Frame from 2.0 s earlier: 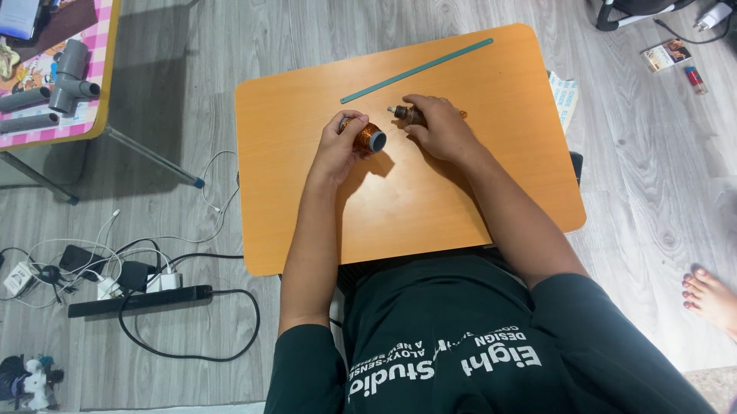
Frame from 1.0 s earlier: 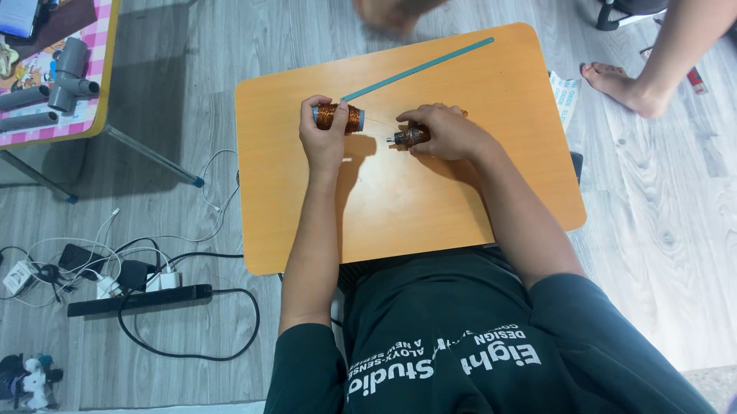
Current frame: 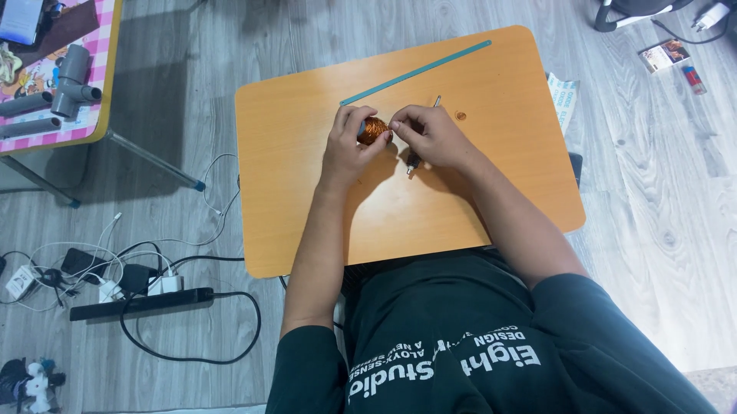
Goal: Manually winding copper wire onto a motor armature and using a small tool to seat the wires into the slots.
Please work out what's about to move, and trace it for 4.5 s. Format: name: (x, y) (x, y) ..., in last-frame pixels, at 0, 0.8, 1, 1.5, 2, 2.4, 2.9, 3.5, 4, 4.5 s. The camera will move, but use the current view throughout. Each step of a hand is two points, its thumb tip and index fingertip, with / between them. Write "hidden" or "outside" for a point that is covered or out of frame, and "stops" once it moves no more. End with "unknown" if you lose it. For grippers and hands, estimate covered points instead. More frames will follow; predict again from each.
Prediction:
copper wire spool on gray tube: (371, 130) (366, 113) (367, 113) (375, 115) (373, 118) (372, 118) (371, 129) (366, 134) (372, 139) (373, 137)
copper-wound motor armature: (419, 147) (420, 138) (420, 138) (411, 135) (407, 138) (408, 135) (407, 137) (404, 138) (405, 137) (409, 143)
left hand: (389, 134)/(376, 112) (367, 115)/(354, 97) (362, 112)/(354, 98) (358, 113)/(360, 114) (361, 112)/(360, 110) (360, 111)/(364, 105) (359, 114)/(368, 112) (360, 118)/(357, 108) (373, 126)/(376, 110) (382, 131)/(373, 109)
right hand: (398, 129)/(392, 127) (390, 137)/(387, 130) (392, 133)/(390, 130) (391, 135)/(390, 132) (389, 141)/(391, 140) (388, 140)/(394, 136) (385, 144)/(390, 131) (385, 146)/(386, 132) (390, 148)/(390, 126) (398, 163)/(402, 131)

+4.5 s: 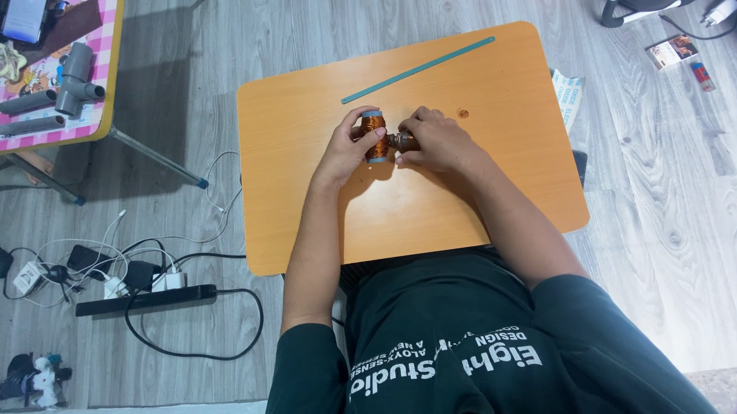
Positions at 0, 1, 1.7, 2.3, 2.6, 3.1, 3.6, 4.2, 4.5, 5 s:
copper wire spool on gray tube: (374, 136) (363, 122) (364, 122) (365, 120) (361, 121) (352, 119) (353, 117) stops
copper-wound motor armature: (411, 141) (403, 124) (401, 120) (400, 118) (398, 123) (399, 129) (397, 123) (399, 116) (400, 116) (418, 94)
left hand: (384, 130)/(374, 108) (368, 113)/(356, 94) (368, 115)/(355, 94) (368, 113)/(356, 93) (366, 114)/(353, 92) (355, 110)/(343, 94) (355, 108)/(342, 89) (357, 111)/(347, 89) (361, 114)/(351, 90) (366, 117)/(350, 88)
right hand: (400, 162)/(403, 130) (392, 141)/(398, 114) (389, 137)/(396, 110) (384, 134)/(393, 105) (389, 142)/(392, 113) (390, 148)/(391, 119) (383, 138)/(392, 110) (384, 130)/(396, 102) (383, 129)/(396, 101) (409, 106)/(412, 78)

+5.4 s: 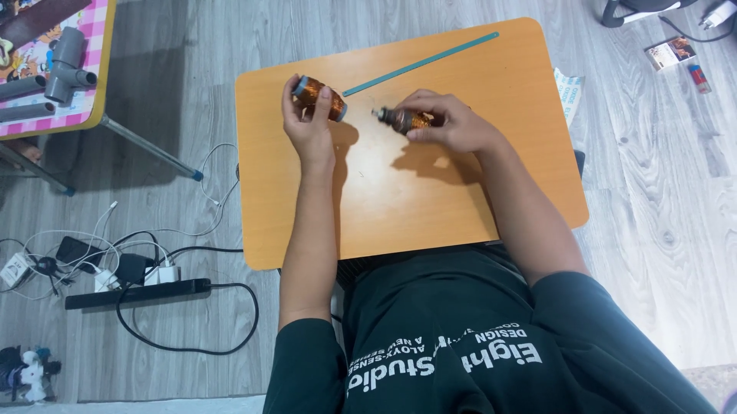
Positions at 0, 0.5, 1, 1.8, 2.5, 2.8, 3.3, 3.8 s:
copper wire spool on gray tube: (320, 99) (337, 105) (332, 104) (358, 74) (334, 113) (324, 112) (337, 90) (337, 57)
copper-wound motor armature: (415, 120) (444, 86) (438, 73) (415, 107) (451, 72) (454, 73) (446, 108) (427, 132)
left hand: (327, 93)/(300, 76) (337, 105)/(320, 76) (332, 96)/(317, 82) (346, 73)/(348, 44) (315, 110)/(334, 76) (322, 106)/(314, 88) (356, 93)/(335, 63) (356, 57)/(336, 28)
right hand: (411, 138)/(396, 116) (432, 97)/(446, 66) (430, 83)/(437, 51) (411, 118)/(411, 78) (433, 82)/(438, 51) (442, 79)/(436, 55) (435, 120)/(416, 93) (420, 142)/(401, 124)

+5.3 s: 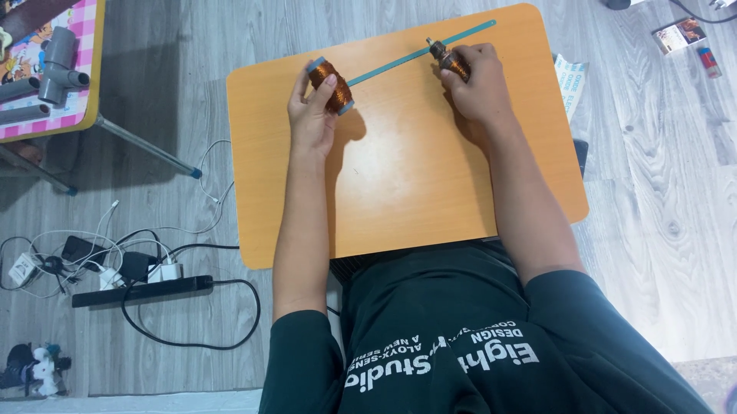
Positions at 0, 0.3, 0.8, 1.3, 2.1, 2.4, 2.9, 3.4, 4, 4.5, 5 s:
copper wire spool on gray tube: (330, 86) (344, 101) (356, 103) (376, 119) (353, 102) (352, 101) (337, 95) (319, 98) (325, 103) (328, 112) (328, 112)
copper-wound motor armature: (454, 66) (455, 76) (437, 88) (437, 88) (437, 88) (437, 88) (437, 88) (427, 102) (434, 96) (412, 101) (414, 97)
left hand: (331, 82)/(315, 64) (337, 96)/(344, 81) (346, 93)/(356, 82) (376, 106)/(377, 104) (381, 112)/(359, 85) (376, 107)/(357, 84) (360, 95)/(337, 77) (338, 98)/(314, 73) (349, 101)/(324, 74) (392, 101)/(389, 95) (398, 112)/(399, 110)
right hand: (448, 74)/(451, 57) (452, 87)/(463, 57) (401, 111)/(404, 112) (398, 120)/(396, 118) (400, 111)/(402, 109) (403, 110)/(397, 108) (401, 119)/(396, 118) (443, 103)/(426, 88) (443, 111)/(441, 85) (429, 110)/(423, 82) (424, 107)/(424, 80)

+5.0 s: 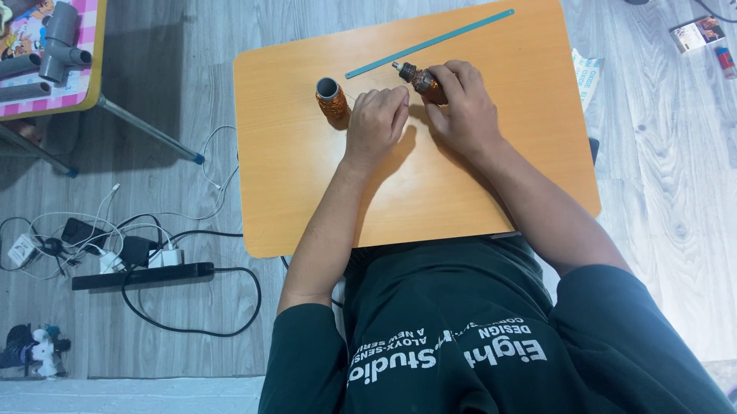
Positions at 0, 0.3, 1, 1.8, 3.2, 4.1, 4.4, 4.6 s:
copper-wound motor armature: (428, 86) (424, 93) (429, 87) (428, 88) (433, 130) (436, 129) (437, 118) (442, 102)
left hand: (404, 103)/(405, 101) (398, 98)/(398, 96) (407, 96)/(398, 113) (398, 94)/(394, 112) (421, 126)/(398, 132) (415, 114)/(397, 130) (419, 112)/(400, 129) (413, 111)/(400, 127)
right hand: (431, 99)/(432, 70) (430, 104)/(423, 75) (426, 102)/(430, 72) (418, 102)/(426, 73) (425, 148)/(423, 123) (431, 145)/(430, 127) (429, 134)/(430, 111) (424, 116)/(436, 96)

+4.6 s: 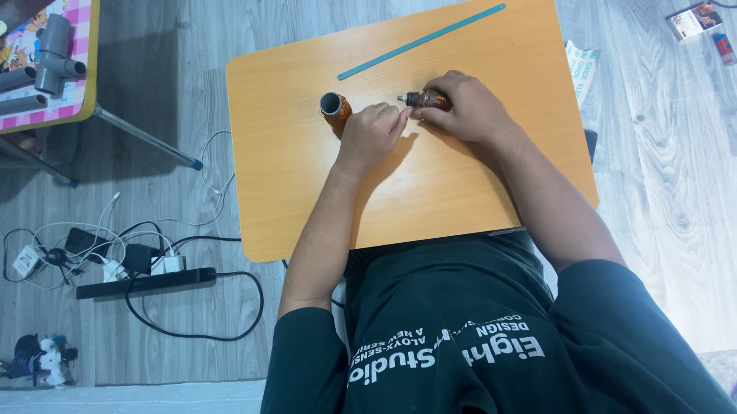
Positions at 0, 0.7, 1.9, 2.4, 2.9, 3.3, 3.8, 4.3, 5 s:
copper-wound motor armature: (434, 100) (420, 93) (416, 119) (415, 114) (414, 112) (412, 114) (414, 116) (414, 119) (408, 121)
left hand: (405, 110)/(393, 127) (414, 104)/(405, 73) (410, 108)/(424, 96) (408, 106)/(418, 89) (409, 106)/(417, 87) (403, 106)/(417, 88) (406, 106)/(420, 91) (408, 108)/(422, 96) (396, 102)/(415, 97)
right hand: (417, 114)/(428, 94) (425, 86)/(421, 69) (432, 96)/(432, 91) (433, 96)/(433, 94) (430, 99)/(431, 96) (430, 93)/(431, 91) (430, 101)/(433, 98) (430, 102)/(432, 99) (440, 91)/(441, 85)

